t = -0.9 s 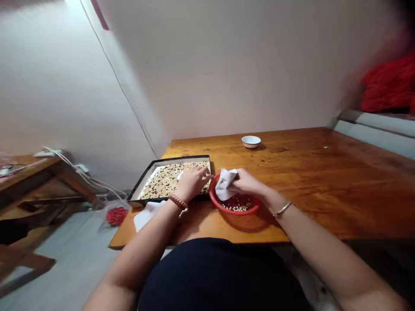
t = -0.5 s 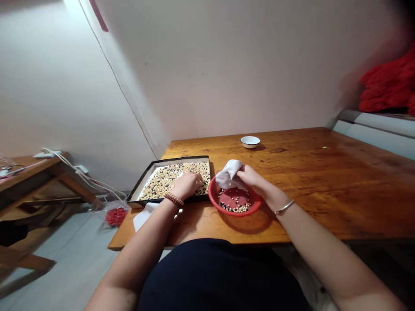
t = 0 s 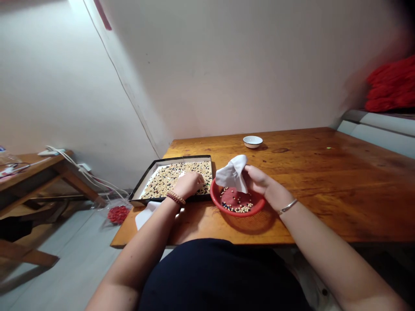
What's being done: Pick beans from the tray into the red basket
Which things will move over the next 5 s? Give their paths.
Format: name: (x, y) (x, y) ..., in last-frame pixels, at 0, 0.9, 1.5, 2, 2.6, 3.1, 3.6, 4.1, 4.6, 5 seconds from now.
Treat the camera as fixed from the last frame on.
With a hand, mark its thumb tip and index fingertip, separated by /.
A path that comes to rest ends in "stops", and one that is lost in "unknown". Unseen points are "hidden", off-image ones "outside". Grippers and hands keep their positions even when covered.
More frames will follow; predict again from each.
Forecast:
white cloth: (233, 174) (235, 175) (227, 181) (231, 180) (232, 174) (232, 175) (231, 177) (230, 180) (226, 188) (225, 192)
left hand: (199, 184)/(202, 185) (202, 183)/(201, 184) (223, 184)/(217, 185) (197, 183)/(193, 183) (198, 182)/(198, 184) (198, 182)/(198, 184) (223, 182)/(225, 183) (225, 183)/(225, 183) (225, 183)/(222, 183) (224, 183)/(219, 178)
right hand: (234, 168)/(231, 169) (233, 166)/(233, 170) (227, 189)/(222, 186) (223, 183)/(224, 182) (234, 171)/(232, 172) (234, 170)/(233, 171) (227, 180)/(222, 180) (226, 183)/(221, 177) (223, 187)/(224, 188) (223, 187)/(220, 188)

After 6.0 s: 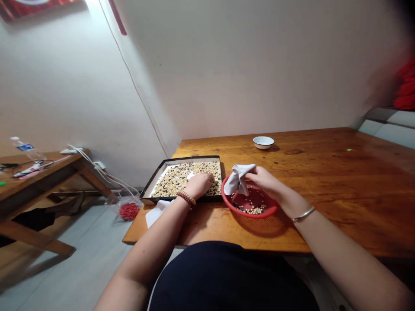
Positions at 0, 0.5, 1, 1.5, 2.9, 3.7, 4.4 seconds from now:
white cloth: (237, 178) (238, 181) (236, 182) (236, 192) (239, 188) (236, 183) (241, 179)
left hand: (210, 181)/(213, 184) (211, 183)/(211, 184) (220, 172)/(219, 173) (234, 183)/(229, 184) (216, 176)/(212, 175) (212, 187)/(211, 188) (207, 182)/(209, 185)
right hand: (238, 175)/(234, 172) (238, 175)/(235, 174) (238, 174)/(235, 176) (231, 186)/(233, 190) (237, 181)/(233, 180) (236, 179)/(234, 180) (242, 174)/(238, 176)

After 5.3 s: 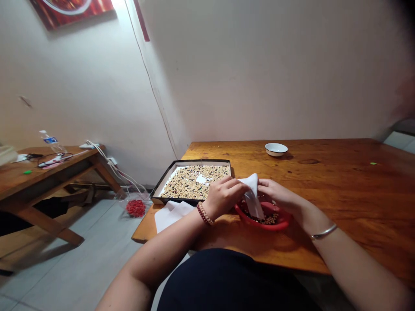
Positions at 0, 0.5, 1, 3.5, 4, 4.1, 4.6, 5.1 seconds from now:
white cloth: (252, 193) (250, 189) (254, 187) (250, 185) (251, 185) (251, 184) (253, 181) (254, 180)
right hand: (247, 190)/(245, 190) (250, 189)/(245, 184) (253, 184)/(250, 180) (254, 180)/(249, 181) (254, 179)/(249, 180) (254, 179)/(248, 180) (257, 174)/(252, 175) (260, 172)/(255, 172)

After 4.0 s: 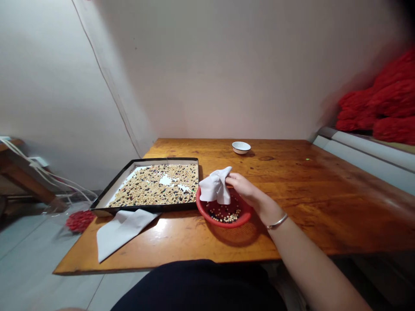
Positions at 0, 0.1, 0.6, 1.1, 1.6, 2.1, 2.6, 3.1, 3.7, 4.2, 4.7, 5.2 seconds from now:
white cloth: (216, 187) (216, 186) (218, 183) (219, 181) (219, 184) (218, 187) (218, 188) (216, 199) (225, 183) (220, 180) stops
right hand: (219, 181)/(214, 182) (219, 180)/(213, 181) (222, 175)/(218, 176) (225, 173)/(220, 173) (223, 176)/(216, 176) (217, 183)/(214, 185) (219, 184)/(214, 181) (216, 201)/(208, 199) (218, 182)/(219, 180) (226, 172)/(223, 172) unknown

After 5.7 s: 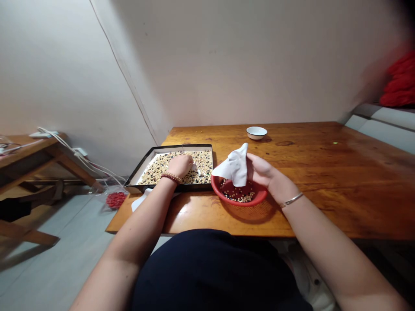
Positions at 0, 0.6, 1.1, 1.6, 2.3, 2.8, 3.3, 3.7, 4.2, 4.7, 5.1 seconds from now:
white cloth: (233, 166) (234, 165) (233, 168) (233, 172) (228, 174) (227, 175) (229, 167) (231, 160) (235, 161) (234, 164) (232, 165)
left hand: (192, 164)/(191, 164) (188, 162)/(189, 165) (187, 160)/(188, 162) (227, 171)/(226, 171) (227, 171)/(222, 172) (226, 173)/(220, 169) (186, 161)/(188, 161) (193, 164)/(199, 160) (191, 163)/(192, 165) stops
right hand: (237, 154)/(235, 157) (237, 155)/(236, 157) (235, 156)/(233, 158) (231, 165)/(230, 166) (225, 173)/(224, 172) (230, 176)/(223, 177) unknown

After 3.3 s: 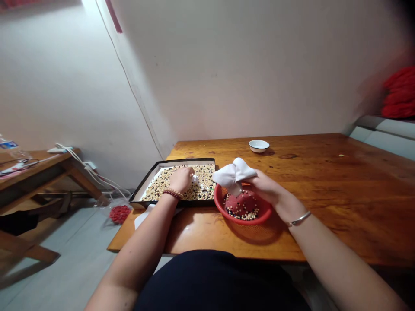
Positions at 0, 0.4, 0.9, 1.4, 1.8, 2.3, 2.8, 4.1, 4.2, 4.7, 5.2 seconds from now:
left hand: (191, 175)/(193, 175) (197, 178)/(203, 174) (195, 177)/(196, 179) (195, 181)/(196, 182) (195, 180)/(193, 180) (231, 188)/(232, 187) (231, 186)/(226, 188) (190, 177)/(192, 178) (192, 178)/(193, 178) (189, 178)/(190, 179) (192, 169)/(193, 172)

